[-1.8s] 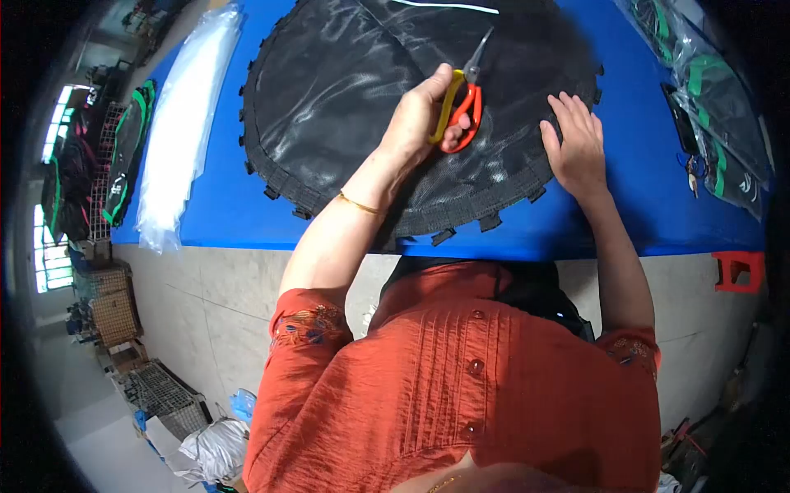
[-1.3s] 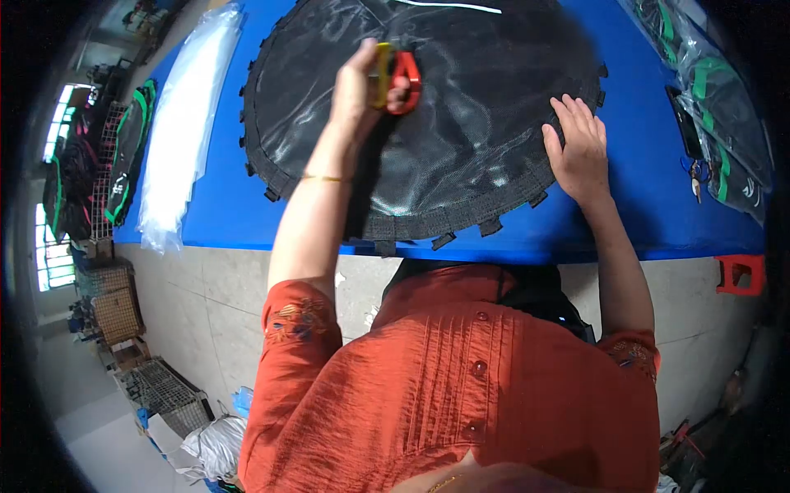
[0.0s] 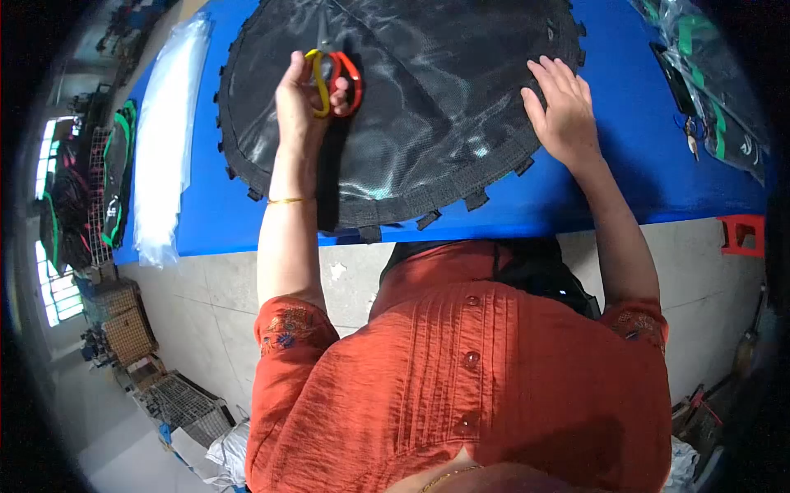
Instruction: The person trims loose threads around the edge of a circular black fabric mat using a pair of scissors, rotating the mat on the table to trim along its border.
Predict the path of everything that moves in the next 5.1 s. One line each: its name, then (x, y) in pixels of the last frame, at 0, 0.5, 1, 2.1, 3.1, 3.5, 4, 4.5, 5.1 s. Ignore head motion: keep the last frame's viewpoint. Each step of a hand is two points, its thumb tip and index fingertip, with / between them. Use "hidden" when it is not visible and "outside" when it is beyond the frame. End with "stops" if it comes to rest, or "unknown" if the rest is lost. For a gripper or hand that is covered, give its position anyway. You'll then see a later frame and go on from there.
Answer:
scissors with yellow and red handles: (330, 67) (396, 119) (436, 109) (447, 89) (384, 145) (446, 122) (469, 108) (357, 138) (355, 148)
round black fabric mat: (397, 81) (397, 81) (397, 81) (397, 81) (397, 81) (397, 81) (397, 81) (395, 104) (398, 104)
left hand: (296, 54)/(335, 59) (353, 98)/(402, 118) (398, 83)/(440, 107) (416, 64)/(451, 86) (338, 125)/(383, 133) (419, 89)/(450, 122) (443, 77)/(475, 103) (314, 124)/(359, 129) (312, 136)/(356, 137)
right hand: (528, 92)/(535, 63) (527, 92)/(535, 63) (528, 92)/(536, 64) (526, 92)/(534, 64) (531, 96)/(539, 66) (529, 94)/(537, 65) (526, 91)/(533, 63) (482, 149)/(502, 105) (539, 89)/(547, 54)

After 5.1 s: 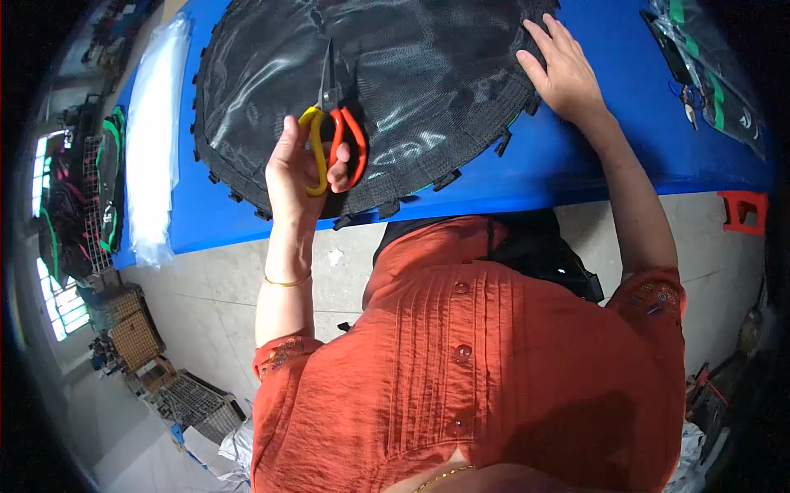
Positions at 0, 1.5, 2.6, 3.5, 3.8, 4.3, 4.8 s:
scissors with yellow and red handles: (331, 126) (411, 80) (375, 85) (413, 102) (400, 113) (352, 134) (367, 104)
round black fabric mat: (375, 79) (357, 99) stops
left hand: (285, 117)/(333, 115) (374, 61)/(416, 83) (333, 65)/(380, 80) (380, 71)/(420, 92) (365, 83)/(408, 106) (306, 118)/(358, 126) (326, 85)/(369, 98)
right hand: (523, 55)/(530, 20) (512, 40)/(512, 16) stops

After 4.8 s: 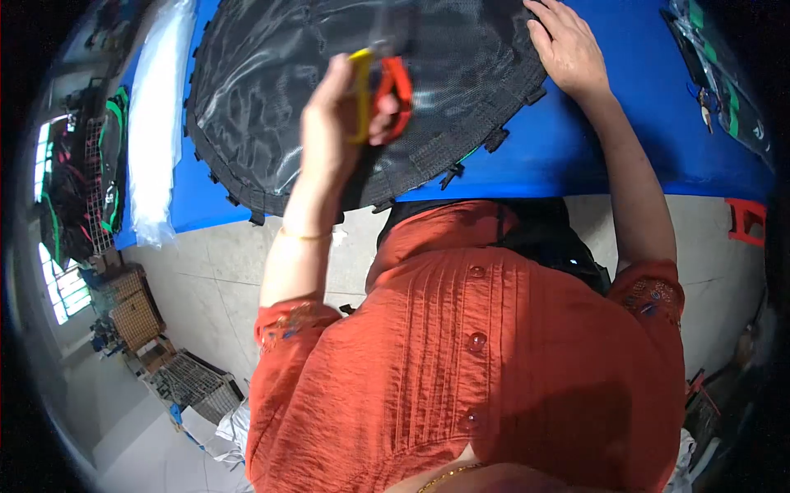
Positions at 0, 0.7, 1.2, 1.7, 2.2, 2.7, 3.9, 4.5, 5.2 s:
scissors with yellow and red handles: (379, 79) (344, 95) (406, 73) (412, 60) (365, 122) (299, 133) (283, 148) (316, 136) (273, 108)
left hand: (336, 57)/(381, 73) (295, 82)/(345, 78) (365, 47)/(409, 67) (371, 34)/(413, 51) (320, 99)/(368, 113) (255, 123)/(303, 120) (239, 144)/(280, 132) (267, 134)/(312, 125) (235, 117)/(274, 96)
right hand: (536, 24)/(537, 4) (537, 25)/(537, 4) (536, 24)/(536, 4) (536, 24)/(536, 4) (534, 22)/(532, 3) (535, 22)/(534, 4) (533, 20)/outside (531, 20)/outside (584, 37)/(582, 18)

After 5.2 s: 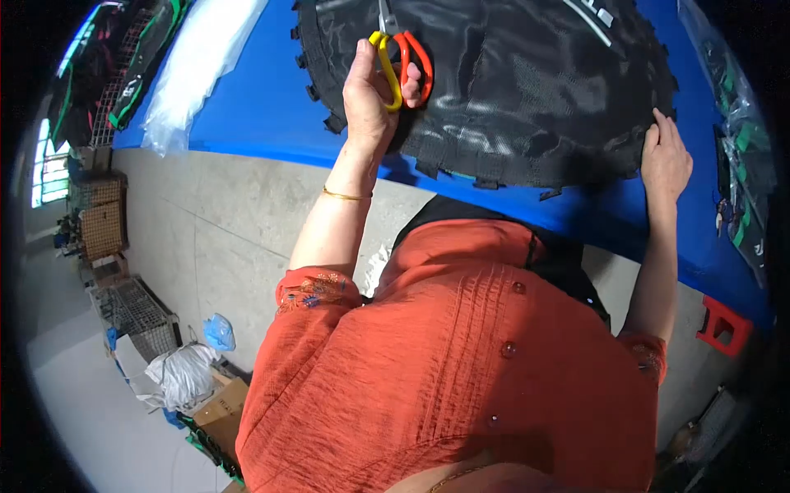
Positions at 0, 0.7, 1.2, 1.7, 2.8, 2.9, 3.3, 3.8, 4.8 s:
scissors with yellow and red handles: (395, 54) (534, 148) (504, 129) (509, 125) (464, 112) (492, 115) (502, 125) (497, 132) (461, 130)
left hand: (357, 41)/(398, 45) (547, 179)/(529, 133) (504, 166)/(482, 97) (447, 155)/(443, 136) (442, 151)/(441, 131) (436, 145)/(435, 131) (462, 148)/(426, 101) (406, 115)/(375, 82) (351, 83)/(350, 68)
right hand: (656, 126)/(660, 111) (552, 148)/(550, 118) (531, 136)/(540, 127) (518, 138)/(539, 130) (471, 133)/(489, 128) (500, 138)/(514, 132) (509, 144)/(523, 140) (506, 150)/(524, 145) (469, 145)/(487, 139)

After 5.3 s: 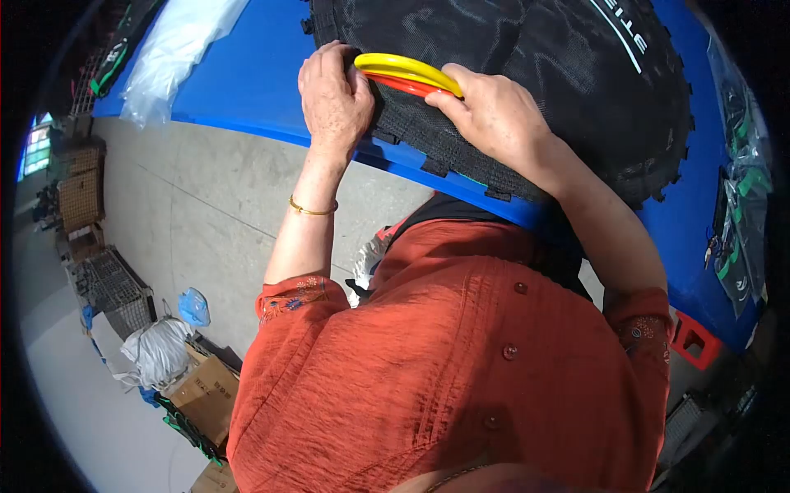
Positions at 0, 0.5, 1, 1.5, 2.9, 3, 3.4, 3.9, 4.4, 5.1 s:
scissors with yellow and red handles: (416, 76) (423, 56) (450, 87) (470, 137) (512, 129) (526, 101) (522, 140) (479, 126) (488, 123) (514, 166)
left hand: (355, 68)/(350, 49) (364, 65)/(354, 55) (378, 66)/(354, 55) (378, 67)/(354, 54) (381, 67)/(357, 56) (380, 68)/(358, 57) (469, 134)/(439, 92) (466, 134)/(440, 93) (454, 123)/(436, 87) (436, 118)/(435, 102)
right hand: (432, 96)/(451, 90) (438, 76)/(458, 70) (463, 108)/(483, 99) (495, 154)/(500, 134) (537, 151)/(544, 136) (543, 127)/(551, 116) (543, 163)/(553, 152) (507, 147)/(515, 136) (508, 147)/(520, 135) (541, 186)/(547, 178)

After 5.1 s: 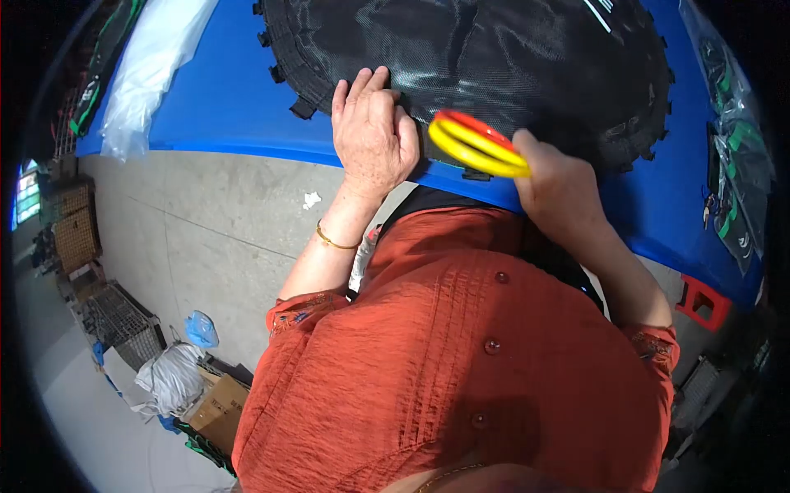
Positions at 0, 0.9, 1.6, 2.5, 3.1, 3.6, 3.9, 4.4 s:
scissors with yellow and red handles: (485, 147) (481, 90) (518, 106) (493, 87) (453, 96) (482, 105) (516, 92) (614, 103)
left hand: (398, 110)/(394, 94) (425, 116)/(412, 76) (382, 79)/(373, 46) (468, 108)/(426, 47) (430, 108)/(401, 24) (452, 104)/(432, 33) (465, 98)/(454, 55) (483, 108)/(443, 52)
right hand: (516, 164)/(521, 154) (507, 114)/(514, 100) (539, 130)/(549, 121) (519, 110)/(527, 96) (489, 117)/(492, 104) (518, 132)/(524, 119) (546, 122)/(553, 111) (620, 132)/(625, 128)

